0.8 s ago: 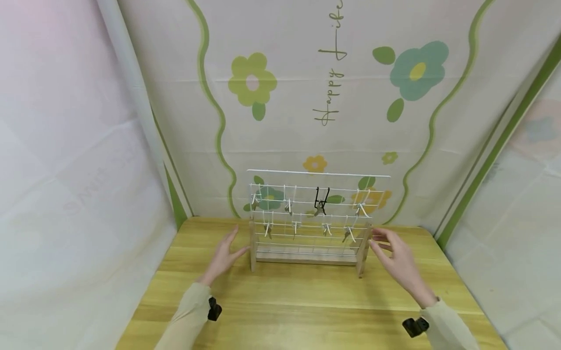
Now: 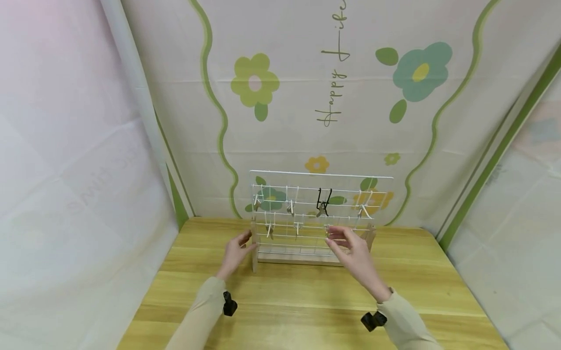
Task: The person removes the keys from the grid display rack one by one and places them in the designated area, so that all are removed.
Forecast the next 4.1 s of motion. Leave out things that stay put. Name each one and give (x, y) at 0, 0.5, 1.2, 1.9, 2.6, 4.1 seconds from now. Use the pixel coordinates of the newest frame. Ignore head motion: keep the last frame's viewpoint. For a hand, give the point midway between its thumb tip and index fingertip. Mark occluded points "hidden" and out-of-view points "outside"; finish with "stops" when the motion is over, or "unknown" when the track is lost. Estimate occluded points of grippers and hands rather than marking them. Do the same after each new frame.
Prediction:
right hand: (328, 237) (305, 234) (275, 225) (260, 206) (255, 203) (252, 209)

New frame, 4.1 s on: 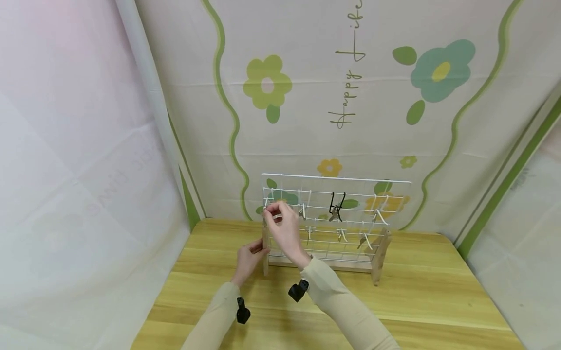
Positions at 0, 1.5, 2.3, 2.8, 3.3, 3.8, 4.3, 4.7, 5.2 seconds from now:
silver key: (266, 217) (279, 279) (279, 292) stops
right hand: (264, 213) (282, 274) (283, 288) (283, 290) (285, 291) (286, 284) (298, 260) (306, 229) (306, 211)

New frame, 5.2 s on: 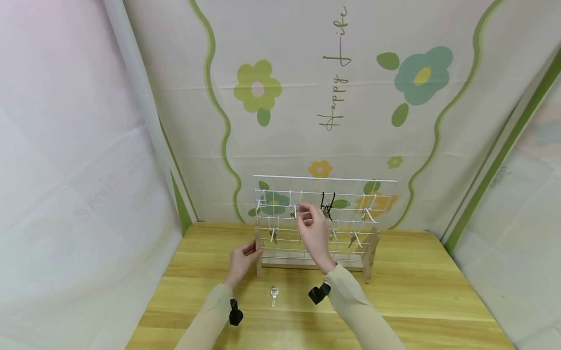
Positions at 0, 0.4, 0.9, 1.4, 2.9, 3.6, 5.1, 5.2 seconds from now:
silver key: (293, 215) (293, 215) (292, 215) (292, 219) (291, 256) (287, 286) (284, 296) (285, 296)
right hand: (297, 211) (295, 209) (295, 212) (297, 217) (295, 255) (293, 286) (289, 293) (289, 293)

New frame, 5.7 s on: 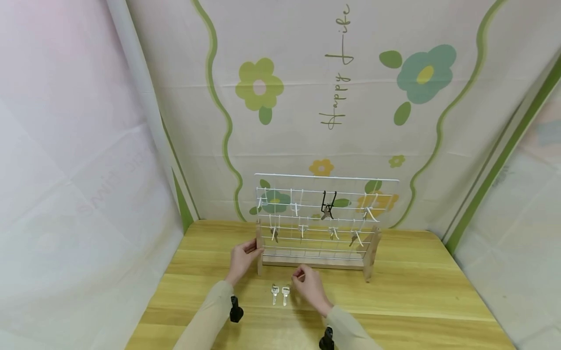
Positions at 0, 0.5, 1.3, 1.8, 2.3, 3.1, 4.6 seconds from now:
silver key: (325, 216) (325, 216) (325, 216) (325, 215) (326, 216) (326, 225) (305, 282)
right hand: (294, 281) (310, 255) (333, 216) (330, 211) (332, 212) (334, 221) (310, 280)

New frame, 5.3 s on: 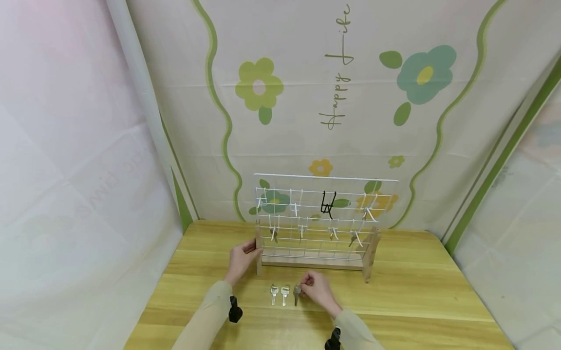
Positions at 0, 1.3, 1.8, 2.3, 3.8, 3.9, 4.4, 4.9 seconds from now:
right hand: (301, 290) (303, 291) (316, 282) (333, 265) (372, 216) stops

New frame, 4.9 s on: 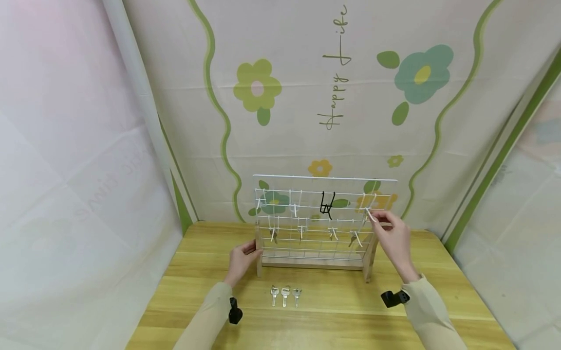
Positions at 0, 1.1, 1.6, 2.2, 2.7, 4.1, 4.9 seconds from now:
silver key: (366, 220) (365, 235) (344, 261) (321, 285) (311, 294) stops
right hand: (374, 217) (375, 232) (353, 260) (327, 283) (316, 290) (313, 293) (291, 267)

